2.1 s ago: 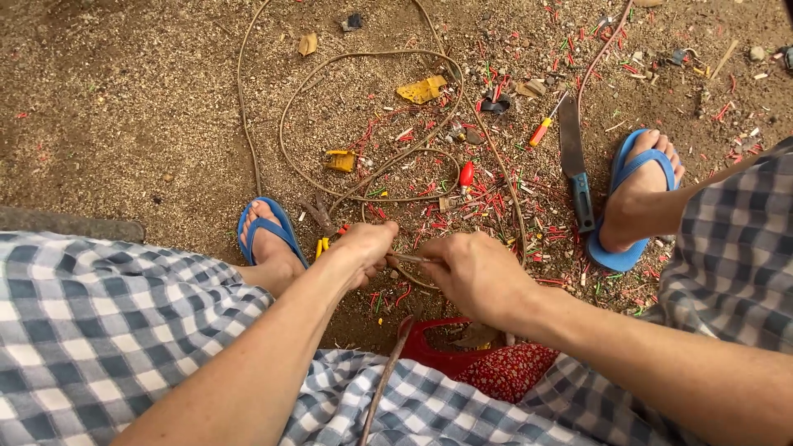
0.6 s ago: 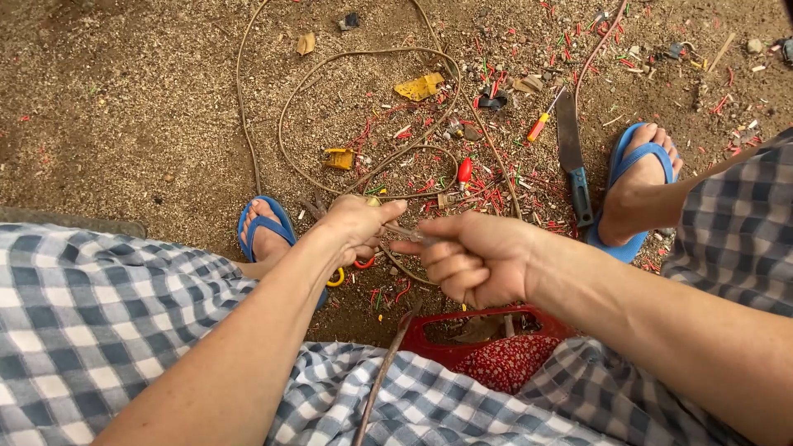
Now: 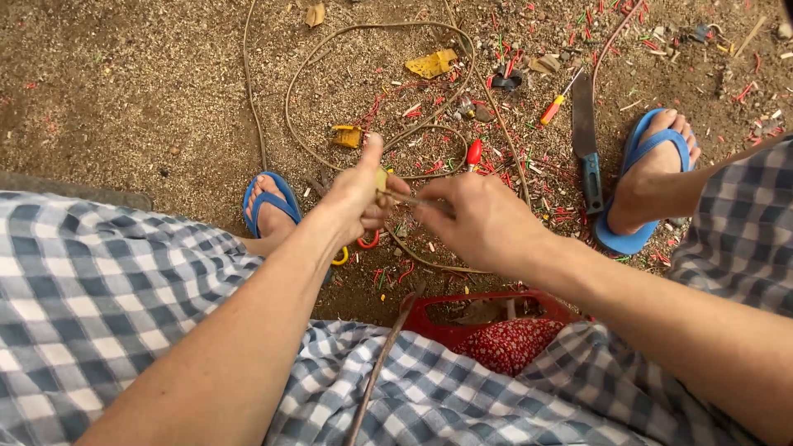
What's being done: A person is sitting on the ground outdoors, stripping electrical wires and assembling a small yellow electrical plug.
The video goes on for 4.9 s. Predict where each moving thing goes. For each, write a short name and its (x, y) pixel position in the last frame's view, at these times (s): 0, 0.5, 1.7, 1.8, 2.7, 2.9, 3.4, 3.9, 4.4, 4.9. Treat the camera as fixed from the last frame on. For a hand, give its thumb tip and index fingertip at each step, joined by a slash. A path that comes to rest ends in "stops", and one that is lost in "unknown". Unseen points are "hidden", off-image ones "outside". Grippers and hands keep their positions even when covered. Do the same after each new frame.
small pale yellow electrical plug: (380, 182) (360, 173) (372, 179) (371, 177) (345, 175) (347, 172) (359, 172) (365, 176) (372, 185) (364, 185)
clear-handled tester screwdriver: (419, 203) (410, 210) (412, 205) (411, 209) (413, 187) (408, 202) (407, 201) (411, 204) (412, 210) (400, 212)
left hand: (372, 138)/(406, 188) (349, 138)/(392, 153) (369, 140)/(403, 166) (372, 140)/(403, 168) (340, 157)/(370, 150) (339, 155)/(370, 145) (352, 151)/(382, 148) (365, 146)/(393, 156) (371, 156)/(397, 177) (349, 168)/(391, 163)
right hand: (426, 211)/(423, 207) (421, 197)/(401, 221) (423, 199)/(423, 207) (421, 203)/(413, 218) (429, 184)/(419, 229) (420, 194)/(404, 236) (417, 190)/(399, 233) (425, 190)/(400, 224) (423, 204)/(408, 223) (409, 205)/(390, 233)

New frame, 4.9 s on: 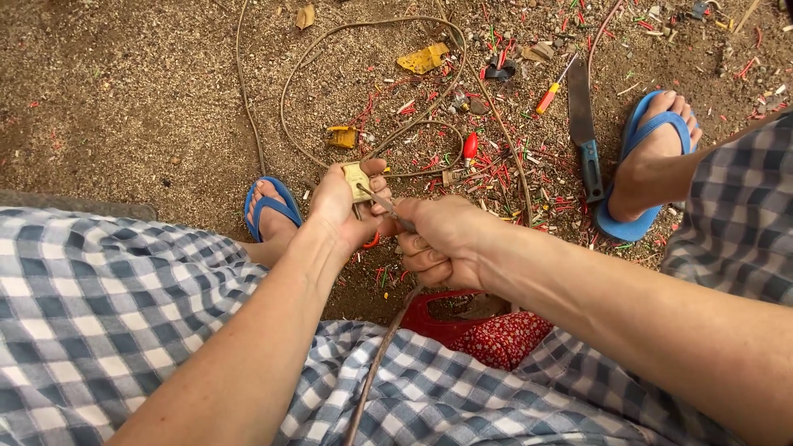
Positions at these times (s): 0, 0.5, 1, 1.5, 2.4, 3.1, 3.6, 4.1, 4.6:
small pale yellow electrical plug: (357, 182) (353, 181) (359, 182) (377, 212) (372, 185) (346, 171) (353, 172) stops
clear-handled tester screwdriver: (392, 209) (390, 205) (393, 207) (398, 235) (400, 202) stops
left hand: (341, 165)/(382, 159) (342, 164)/(377, 154) (350, 161)/(386, 161) (370, 193)/(393, 220) (366, 157)/(403, 180) (343, 148)/(381, 146) (349, 148)/(382, 151) stops
right hand: (400, 201)/(382, 231) (402, 197)/(399, 216) (401, 200)/(393, 217) (415, 234)/(427, 265) (414, 201)/(415, 234) (416, 196)/(412, 229) (415, 201)/(412, 231) (413, 208)/(416, 222) (410, 207)/(415, 223)

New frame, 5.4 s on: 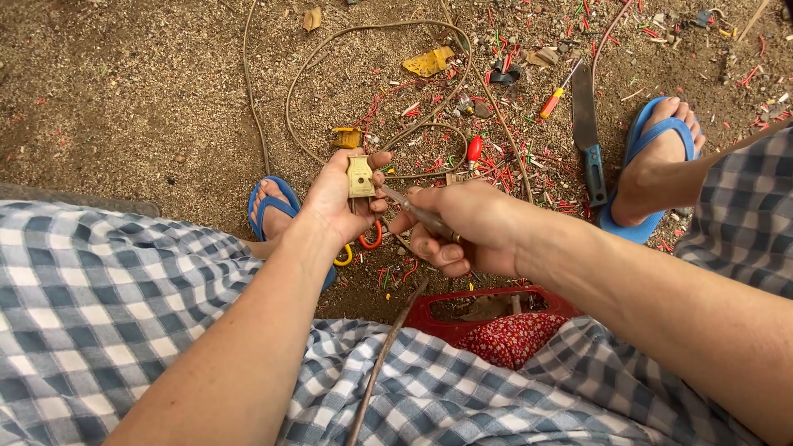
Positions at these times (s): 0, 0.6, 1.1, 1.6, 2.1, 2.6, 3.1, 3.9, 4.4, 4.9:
small pale yellow electrical plug: (359, 177) (364, 174) (364, 174) (371, 181) (377, 202) (376, 208) (384, 225) (391, 201) (392, 197) (394, 194)
clear-handled tester screwdriver: (406, 204) (408, 195) (402, 190) (408, 202) (400, 222) (397, 227) (409, 247) (437, 245) (418, 245) (413, 226)
left hand: (356, 149)/(385, 152) (362, 145)/(388, 147) (363, 142)/(385, 150) (371, 151)/(381, 160) (373, 177)/(394, 193) (365, 190)/(395, 212) (393, 186)/(400, 236) (419, 218)/(415, 218) (409, 222)/(405, 234) (409, 209)/(412, 220)
right hand: (422, 185)/(398, 228) (414, 189)/(431, 193) (410, 191)/(437, 185) (416, 201)/(444, 202) (418, 232)/(434, 241) (416, 230)/(415, 252) (423, 248)/(418, 272) (446, 230)/(436, 267) (434, 244)/(437, 273) (422, 227)/(421, 264)

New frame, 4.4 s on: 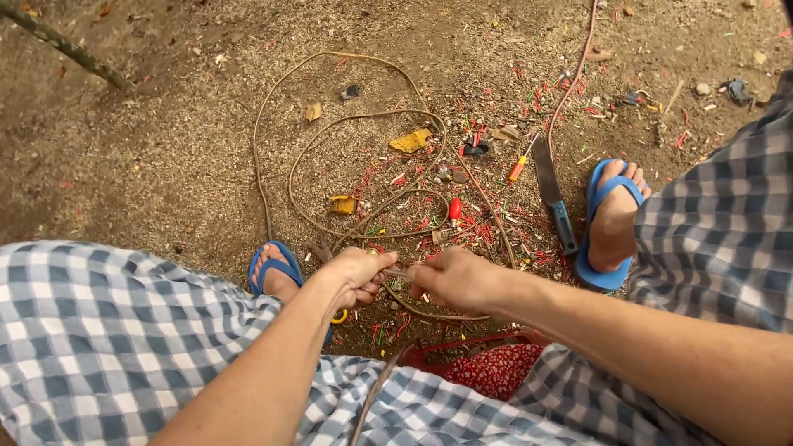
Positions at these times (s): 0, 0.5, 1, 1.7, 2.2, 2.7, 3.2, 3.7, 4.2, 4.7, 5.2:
small pale yellow electrical plug: (375, 237) (377, 234) hidden hidden hidden (375, 239) (371, 241) (375, 246) (379, 250) (374, 241) (392, 241)
clear-handled tester screwdriver: (399, 274) (395, 258) (399, 270) (386, 258) (394, 277) (393, 260) (399, 264) (398, 283) (397, 267) (394, 255) (415, 267)
left hand: (391, 259)/(388, 272) (391, 247)/(393, 257) (387, 268)/(390, 280) (385, 252)/(384, 261) (384, 273)/(386, 291) (390, 250)/(394, 256) (382, 251)/(389, 260) (390, 280)/(391, 293) (387, 261)/(385, 269) (384, 252)/(388, 262) (398, 252)/(395, 267)
right hand: (413, 271)/(417, 298) (402, 257)/(403, 293) (415, 273)/(418, 280) (398, 260)/(401, 273) (410, 279)/(412, 287) (402, 258)/(386, 280) (400, 240)/(392, 273) (409, 283)/(406, 287) (413, 263)/(414, 290) (403, 261)/(406, 271) (430, 277)/(425, 276)

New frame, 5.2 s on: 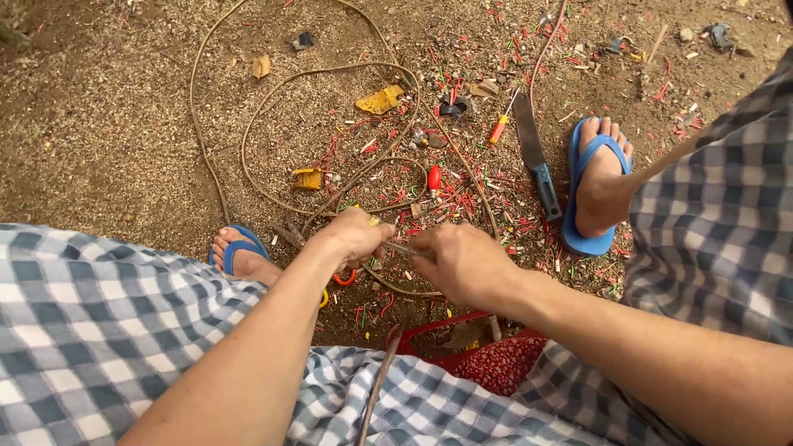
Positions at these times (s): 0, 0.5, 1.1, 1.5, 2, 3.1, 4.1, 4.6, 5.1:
small pale yellow electrical plug: (373, 222) (366, 211) (364, 216) (361, 220) hidden (364, 210) (357, 205) (354, 202) (362, 218)
clear-handled tester screwdriver: (403, 249) (391, 243) (394, 280) (393, 250) (390, 291) (388, 241) (389, 265) (387, 234) (390, 272)
left hand: (381, 232)/(378, 249) (379, 228)/(379, 238) (389, 272)/(381, 292) (379, 232)/(384, 241) (378, 273)/(380, 287) (378, 222)/(384, 230) (380, 256)/(383, 268) (369, 214)/(380, 218) (373, 259)/(381, 277)
right hand: (420, 259)/(414, 258) (408, 248)/(408, 260) (414, 281)/(415, 286) (397, 225)/(399, 253) (409, 296)/(401, 296) (397, 238)/(385, 267) (405, 274)/(394, 271) (398, 217)/(403, 239) (404, 273)/(407, 282)

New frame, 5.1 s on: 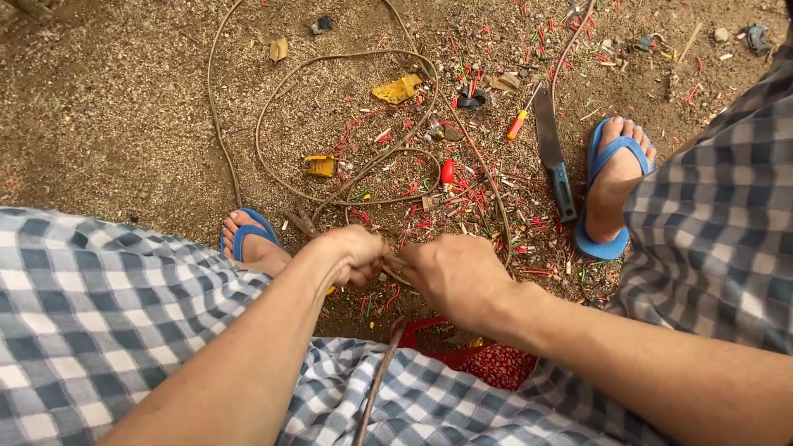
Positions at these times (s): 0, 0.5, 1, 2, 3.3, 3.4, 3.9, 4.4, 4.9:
small pale yellow electrical plug: (372, 206) (378, 221) (363, 201) (326, 151) (332, 151) (334, 151) (360, 141) (363, 137) (376, 141)
clear-handled tester screwdriver: (396, 261) (393, 247) (402, 207) (375, 188) (383, 186) (382, 186) (387, 191) (389, 187) (398, 181)
left hand: (380, 248)/(386, 267) (379, 233)/(385, 246) (389, 157)/(396, 190) (315, 111)/(358, 96) (312, 118)/(355, 112) (308, 117)/(350, 116) (345, 144)/(357, 122) (350, 140)/(354, 125) (364, 143)/(369, 129)
right hand: (410, 262)/(412, 272) (407, 251)/(403, 274) (419, 227)/(412, 224) (388, 197)/(372, 213) (395, 199)/(383, 217) (393, 199)/(383, 217) (395, 206)/(385, 220) (398, 202)/(388, 217) (406, 192)/(395, 206)

